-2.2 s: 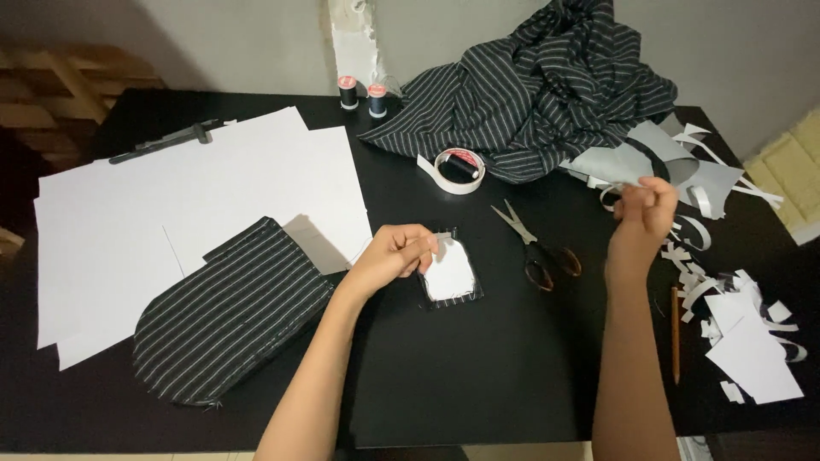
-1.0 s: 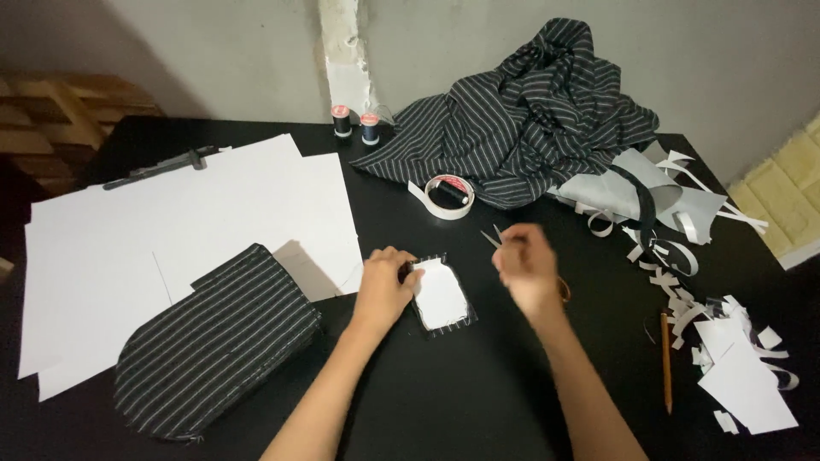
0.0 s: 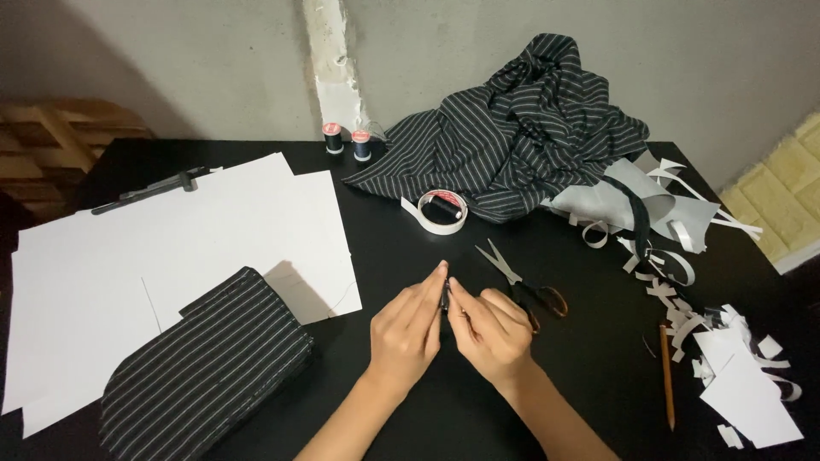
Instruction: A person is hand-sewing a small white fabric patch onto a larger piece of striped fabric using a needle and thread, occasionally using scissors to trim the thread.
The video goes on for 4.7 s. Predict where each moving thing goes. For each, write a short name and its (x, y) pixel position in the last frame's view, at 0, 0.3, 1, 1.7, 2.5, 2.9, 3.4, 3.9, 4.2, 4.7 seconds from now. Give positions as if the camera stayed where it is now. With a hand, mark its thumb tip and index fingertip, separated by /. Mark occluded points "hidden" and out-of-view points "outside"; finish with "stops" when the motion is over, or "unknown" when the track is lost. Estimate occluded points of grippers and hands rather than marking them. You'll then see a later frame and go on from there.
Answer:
small striped fabric piece with white backing: (446, 298) (459, 299) (444, 311) (436, 303) (425, 296) (445, 301) (444, 297) (447, 289) (450, 284) (450, 278)
left hand: (437, 297)/(444, 273) (461, 300)/(432, 247) (437, 291)/(434, 284) (437, 293)/(434, 278) (402, 274)/(405, 266) (431, 280)/(430, 270) (433, 286)/(459, 267) (430, 286)/(451, 280) (433, 289)/(449, 281) (435, 293)/(435, 286)
right hand: (454, 287)/(453, 281) (482, 271)/(485, 292) (450, 287)/(454, 276) (457, 294)/(448, 281) (437, 290)/(434, 288) (441, 285)/(438, 285) (445, 295)/(436, 292) stops

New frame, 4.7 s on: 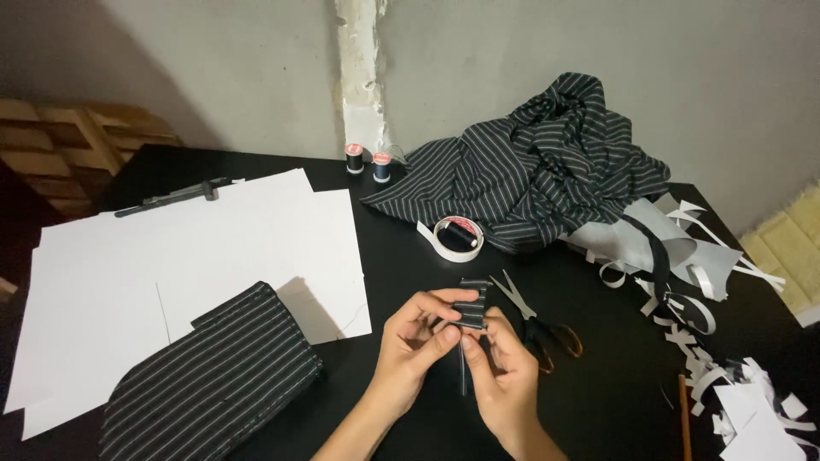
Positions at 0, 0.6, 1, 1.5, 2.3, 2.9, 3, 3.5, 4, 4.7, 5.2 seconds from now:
small striped fabric piece with white backing: (470, 312) (474, 318) (480, 308) (482, 302) (501, 324) (496, 323) (487, 317) (496, 327) (506, 331) (489, 315) (502, 326)
left hand: (456, 328)/(456, 321) (470, 337)/(467, 330) (465, 330)/(463, 316) (460, 324)/(456, 313) (472, 333)/(464, 308) (467, 327)/(459, 313) (456, 319)/(448, 305) (461, 323)/(457, 311) (471, 332)/(467, 321) (456, 316)/(448, 307) (471, 331)/(466, 324)
right hand: (464, 335)/(453, 328) (472, 328)/(460, 330) (471, 328)/(464, 338) (467, 331)/(461, 334) (481, 332)/(473, 344) (468, 334)/(463, 321) (465, 333)/(459, 322) (472, 338)/(502, 375) (477, 346)/(497, 377) (480, 328)/(481, 346) (470, 334)/(474, 338)

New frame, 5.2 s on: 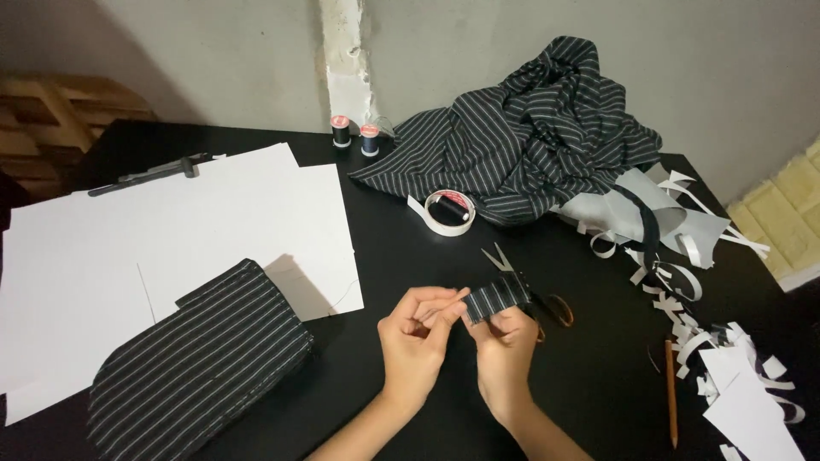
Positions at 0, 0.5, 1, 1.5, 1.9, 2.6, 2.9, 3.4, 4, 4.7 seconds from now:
small striped fabric piece with white backing: (495, 298) (485, 280) (470, 272) (453, 300) (470, 292) (470, 306) (478, 323) (471, 295) (438, 273) (459, 272)
left hand: (463, 304)/(458, 297) (451, 295)/(447, 277) (440, 288)/(437, 265) (433, 288)/(428, 280) (441, 301)/(434, 289) (439, 305)/(426, 312) (458, 320)/(436, 324) (447, 312)/(435, 311) (404, 269)/(402, 266) (413, 282)/(414, 269)
right hand: (462, 307)/(466, 312) (458, 299)/(459, 288) (452, 295)/(454, 292) (447, 294)/(444, 294) (451, 308)/(454, 313) (464, 315)/(464, 323) (473, 325)/(484, 314) (469, 307)/(473, 307) (436, 306)/(432, 299) (434, 289)/(431, 281)

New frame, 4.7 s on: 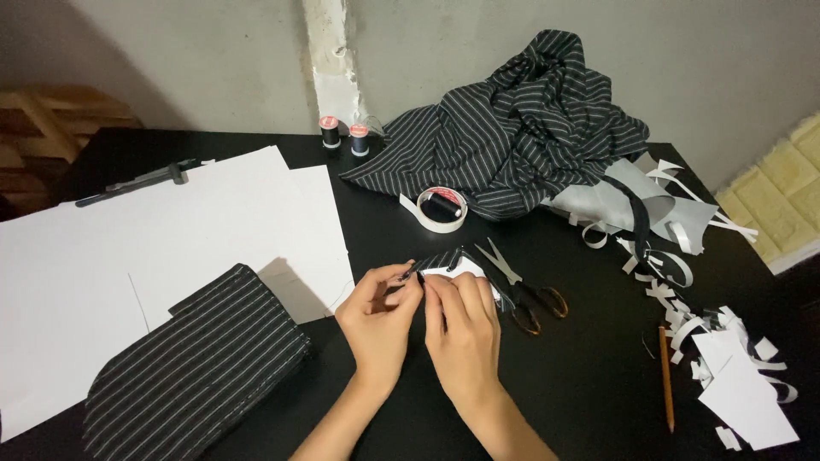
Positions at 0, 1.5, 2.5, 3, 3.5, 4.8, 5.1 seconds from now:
small striped fabric piece with white backing: (455, 269) (470, 302) (481, 306) (488, 310) (462, 285) (452, 272) (457, 273)
scissors with brown handles: (520, 286) (520, 286) (520, 286) (520, 286) (520, 286) (605, 268) (516, 297)
left hand: (410, 280)/(410, 267) (437, 308)/(429, 296) (446, 313)/(434, 303) (452, 320)/(444, 308) (436, 298)/(431, 286) (412, 283)/(407, 279) (417, 293)/(416, 290)
right hand: (431, 286)/(428, 279) (482, 305)/(466, 313) (466, 312)/(474, 307) (484, 320)/(478, 324) (467, 298)/(456, 299) (572, 288)/(587, 269) (502, 287)/(480, 300)

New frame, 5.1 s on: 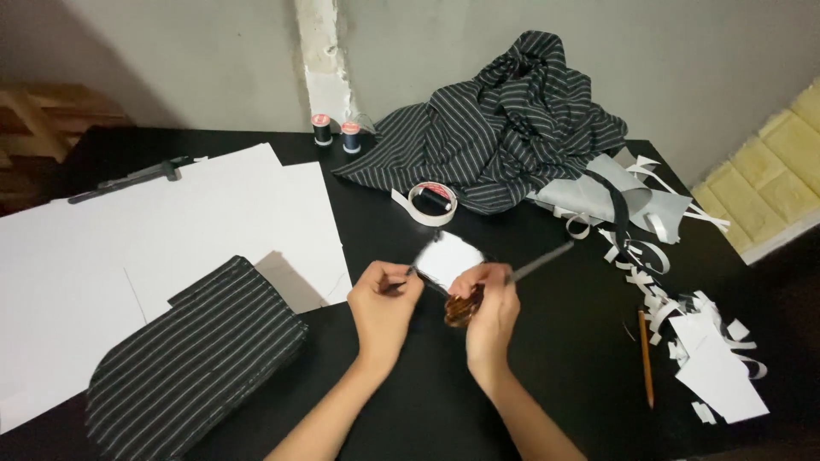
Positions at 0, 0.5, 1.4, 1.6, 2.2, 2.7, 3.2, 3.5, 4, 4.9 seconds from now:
small striped fabric piece with white backing: (450, 260) (459, 273) (473, 288) (476, 289) (469, 283) (472, 283) (463, 280) (469, 285) (474, 291) (479, 295)
scissors with brown handles: (505, 280) (491, 295) (486, 302) (486, 303) (474, 308) (473, 309) (473, 308) (478, 309) (484, 304) (483, 311)
left hand: (412, 280)/(411, 277) (433, 294)/(428, 293) (446, 303)/(436, 308) (448, 304)/(438, 309) (444, 299)/(435, 302) (444, 303)/(439, 304) (436, 301)/(432, 301) (441, 303)/(436, 305) (447, 307)/(440, 311) (454, 303)/(448, 297)
right hand: (492, 271)/(471, 284) (498, 289)/(454, 305) (491, 303)/(480, 323) (491, 304)/(480, 323) (495, 296)/(449, 309) (494, 296)/(444, 311) (484, 305)/(440, 318) (476, 300)/(442, 317) (481, 302)/(462, 332) (482, 305)/(458, 326)

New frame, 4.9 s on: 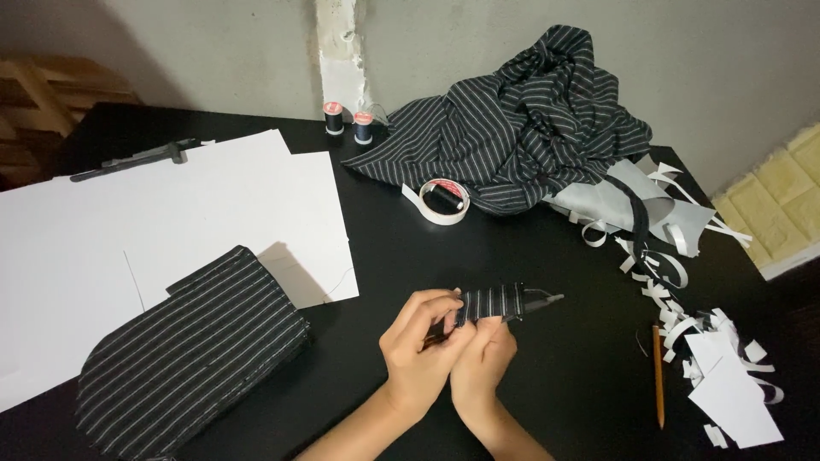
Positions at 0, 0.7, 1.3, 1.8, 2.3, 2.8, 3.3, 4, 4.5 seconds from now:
small striped fabric piece with white backing: (491, 303) (491, 302) (486, 298) (492, 278) (437, 258) (412, 347) (401, 318) (413, 327) (376, 302)
scissors with brown handles: (493, 319) (493, 318) (485, 315) (479, 309) (569, 315) stops
left hand: (465, 312)/(460, 305) (464, 312)/(461, 306) (458, 315)/(459, 306) (447, 303)/(451, 292) (391, 247)/(388, 241) (419, 265)/(431, 263) (427, 352)/(431, 347) (421, 350)/(417, 348) (397, 323)/(387, 333)
right hand: (492, 313)/(465, 333) (491, 311)/(453, 329) (481, 309)/(455, 333) (478, 299)/(446, 314) (556, 294)/(571, 303) (498, 325)/(480, 312) (435, 356)/(437, 364) (426, 351)/(436, 371) (505, 354)/(500, 360)

